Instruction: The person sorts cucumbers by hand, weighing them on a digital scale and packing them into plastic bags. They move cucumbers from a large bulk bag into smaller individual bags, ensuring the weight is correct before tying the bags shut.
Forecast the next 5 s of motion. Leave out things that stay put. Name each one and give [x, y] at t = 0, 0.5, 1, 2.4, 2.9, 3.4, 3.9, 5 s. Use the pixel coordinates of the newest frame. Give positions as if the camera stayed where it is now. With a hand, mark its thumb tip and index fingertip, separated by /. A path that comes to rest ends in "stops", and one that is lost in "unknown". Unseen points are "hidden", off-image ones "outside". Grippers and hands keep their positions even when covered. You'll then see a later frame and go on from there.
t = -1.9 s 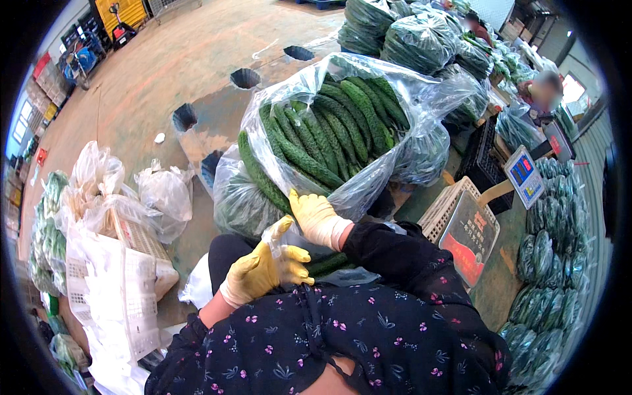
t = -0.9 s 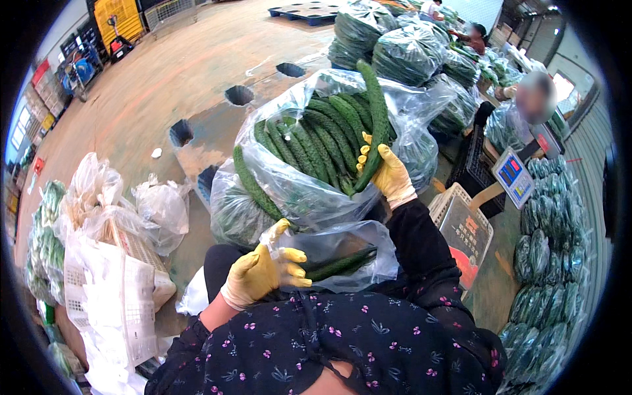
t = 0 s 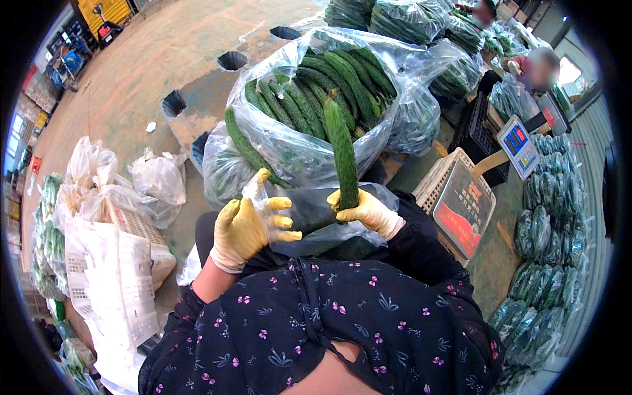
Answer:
small clear plastic bag: [321, 221] [330, 219] [349, 212] [345, 213] [344, 213] [342, 211] [341, 212] [349, 210]
long curved cucumber: [343, 153] [347, 140] [291, 187] [301, 217] [303, 218] [306, 217] [310, 220] hidden
right hand: [338, 218]/[332, 201] [340, 220]/[333, 194] [321, 237]/[312, 217] [336, 233]/[324, 215] [338, 233]/[327, 216] [344, 232]/[331, 213] [351, 226]/[337, 212] [405, 173]/[406, 165]

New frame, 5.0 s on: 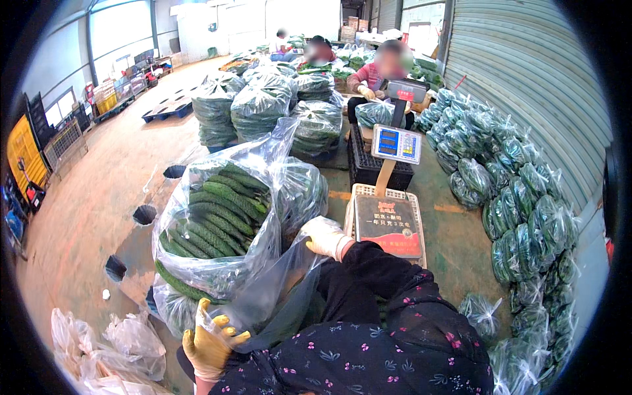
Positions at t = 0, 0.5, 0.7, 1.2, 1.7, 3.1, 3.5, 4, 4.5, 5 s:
small clear plastic bag: [276, 296] [275, 297] [273, 297] [276, 291] [274, 292] [244, 317] [246, 311] [240, 306] [239, 303] [242, 312]
slender cucumber: hidden hidden hidden hidden hidden [175, 265] [187, 261] [193, 251] [209, 221] [213, 227]
left hand: [186, 330]/[204, 302] [179, 335]/[200, 305] [181, 332]/[201, 306] [190, 328]/[211, 305] [187, 324]/[206, 301] [194, 324]/[219, 299] stops
right hand: [310, 241]/[308, 235] [290, 237]/[288, 225] [288, 238]/[287, 226] [291, 241]/[288, 228] [282, 229]/[277, 218] [238, 292]/[231, 289] [236, 279]/[244, 265] [227, 247]/[223, 233] [236, 235]/[241, 224] [210, 285]/[212, 275]

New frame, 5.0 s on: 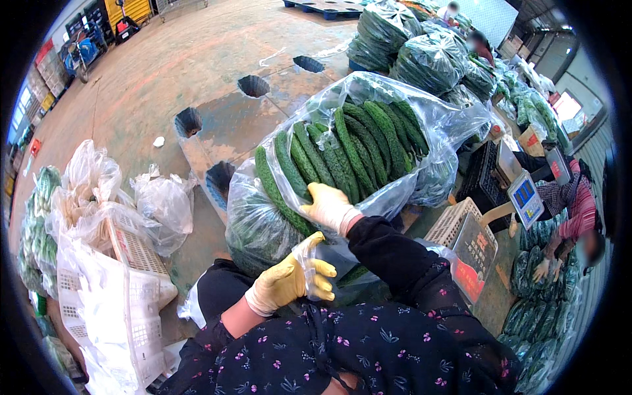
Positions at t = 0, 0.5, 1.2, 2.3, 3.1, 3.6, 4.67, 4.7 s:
small clear plastic bag: [355, 276] [357, 284] [359, 285] [364, 278] [369, 286] [391, 291] [346, 279] [346, 279]
straight cucumber: hidden hidden [314, 163] [310, 156] [432, 163] [344, 264] hidden hidden
green cucumber: [288, 166] [288, 166] [288, 166] [288, 166] [288, 166] [288, 166] [301, 161] [307, 154]
left hand: [286, 267]/[323, 239] [286, 267]/[321, 238] [280, 264]/[313, 240] [285, 264]/[315, 239] [288, 272]/[322, 243] [292, 276]/[334, 248] [275, 273]/[325, 241] [275, 274]/[324, 241]
right hand: [306, 207]/[313, 197] [334, 212]/[338, 210] [333, 210]/[334, 207] [316, 190]/[319, 179] [426, 235]/[398, 205] [383, 268]/[379, 257] [312, 191]/[317, 175] [317, 186]/[321, 172]

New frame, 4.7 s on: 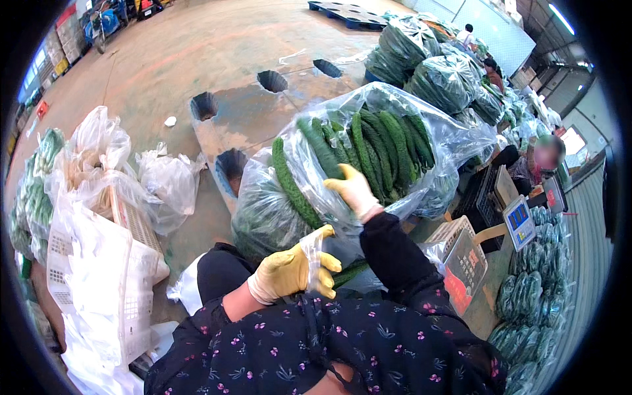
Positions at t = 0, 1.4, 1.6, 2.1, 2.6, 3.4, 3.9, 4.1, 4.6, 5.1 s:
small clear plastic bag: [351, 267] [361, 277] [361, 272] [371, 274] [370, 288] [371, 285] [371, 274] [374, 277] [363, 267] [366, 273]
green cucumber: [321, 150] [287, 181] stops
long green cucumber: hidden [322, 160] [333, 159] [464, 190] [450, 229] [372, 257] [370, 277] hidden hidden hidden
pair of cucumbers: hidden hidden hidden hidden hidden [335, 170] [335, 170] [335, 170] [310, 159] [344, 157]
left hand: [285, 254]/[331, 231] [281, 264]/[329, 241] [279, 256]/[328, 237] [277, 249]/[326, 233] [289, 259]/[331, 238] [291, 257]/[329, 235] [284, 256]/[328, 236] [293, 258]/[342, 238] [287, 258]/[339, 238] [281, 254]/[332, 234]
right hand: [326, 182]/[331, 169] [328, 201]/[332, 194] [337, 173]/[343, 162] [447, 199]/[419, 183] [400, 251]/[385, 228] [363, 273]/[353, 254] [399, 242]/[392, 231] [372, 195]/[370, 185] [321, 202]/[326, 176] [356, 197]/[354, 181]

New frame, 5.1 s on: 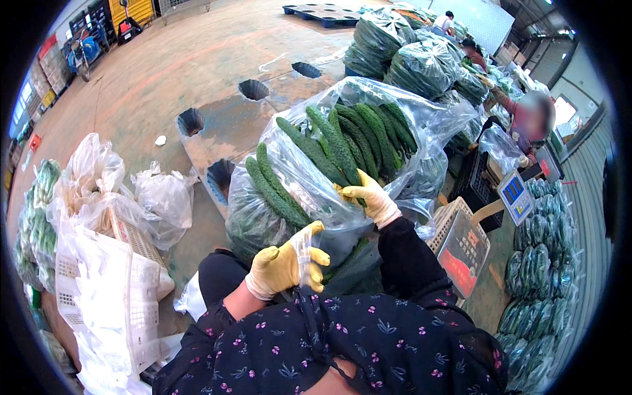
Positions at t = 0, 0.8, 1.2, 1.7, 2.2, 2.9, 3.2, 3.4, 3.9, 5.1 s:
small clear plastic bag: [355, 262] [357, 261] [345, 263] [345, 265] [350, 266] [373, 274] [367, 273] [363, 271] [362, 271] [352, 262]
slender cucumber: [345, 147] [345, 147] [345, 147] [345, 147] [345, 147] [345, 147] [345, 147] [345, 147] [345, 147] [288, 163]
pair of cucumbers: [326, 153] [307, 188] stops
thick cucumber: hidden [324, 164] [324, 164] [325, 167] [355, 164] [340, 268] [331, 272] [356, 259] hidden hidden
left hand: [270, 249]/[321, 227] [272, 248]/[321, 226] [275, 253]/[322, 230] [270, 253]/[317, 231] [264, 255]/[311, 232] [294, 297]/[330, 255] [284, 293]/[317, 252] [276, 283]/[312, 247] [279, 266]/[315, 242] [271, 255]/[311, 234]
right hand: [344, 191]/[340, 176] [336, 195]/[342, 194] [335, 202]/[344, 193] [333, 187]/[327, 192] [366, 197]/[350, 190] [364, 262]/[357, 255] [349, 267]/[345, 256] [376, 255]/[373, 238] [323, 193]/[323, 172] [316, 194]/[319, 173]

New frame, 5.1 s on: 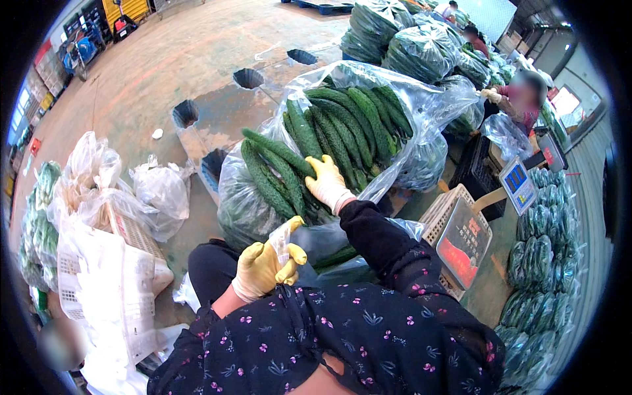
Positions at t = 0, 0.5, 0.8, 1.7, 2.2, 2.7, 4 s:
small clear plastic bag: [341, 252] [348, 253] [349, 252] [364, 259] [367, 257] [372, 261] [341, 248]
slender cucumber: [279, 150] [307, 155] stops
bumpy dark cucumber: [332, 140] [332, 140] [338, 143] [427, 182] [521, 281] hidden hidden
pair of dark cucumbers: hidden hidden hidden [364, 165] [364, 165] [364, 165] [341, 143]
left hand: [255, 244]/[299, 222] [252, 243]/[299, 222] [258, 249]/[305, 226] [260, 246]/[302, 224] [262, 241]/[303, 224] [268, 244]/[307, 225] [245, 241]/[286, 222]
right hand: [309, 181]/[311, 159] [342, 181]/[354, 167] [353, 172]/[347, 175] [373, 249]/[358, 220] [480, 279]/[486, 270] [415, 330]/[408, 334] [343, 180]/[343, 177]

